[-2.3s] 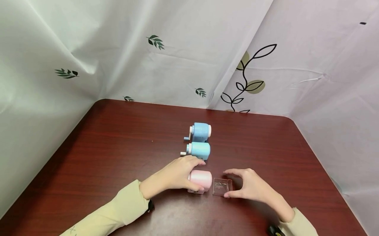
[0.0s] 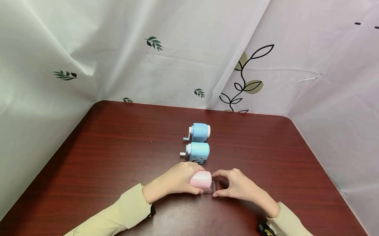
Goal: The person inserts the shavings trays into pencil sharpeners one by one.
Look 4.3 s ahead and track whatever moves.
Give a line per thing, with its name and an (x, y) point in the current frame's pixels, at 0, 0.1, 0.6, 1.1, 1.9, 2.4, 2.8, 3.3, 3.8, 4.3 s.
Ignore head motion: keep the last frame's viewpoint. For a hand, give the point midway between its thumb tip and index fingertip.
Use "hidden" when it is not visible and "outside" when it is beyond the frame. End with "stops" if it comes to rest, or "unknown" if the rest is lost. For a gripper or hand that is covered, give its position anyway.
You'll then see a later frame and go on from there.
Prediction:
clear plastic shavings tray: (210, 187) (210, 188) (207, 189) (207, 189) (208, 189) (207, 189) (207, 190) (206, 191) stops

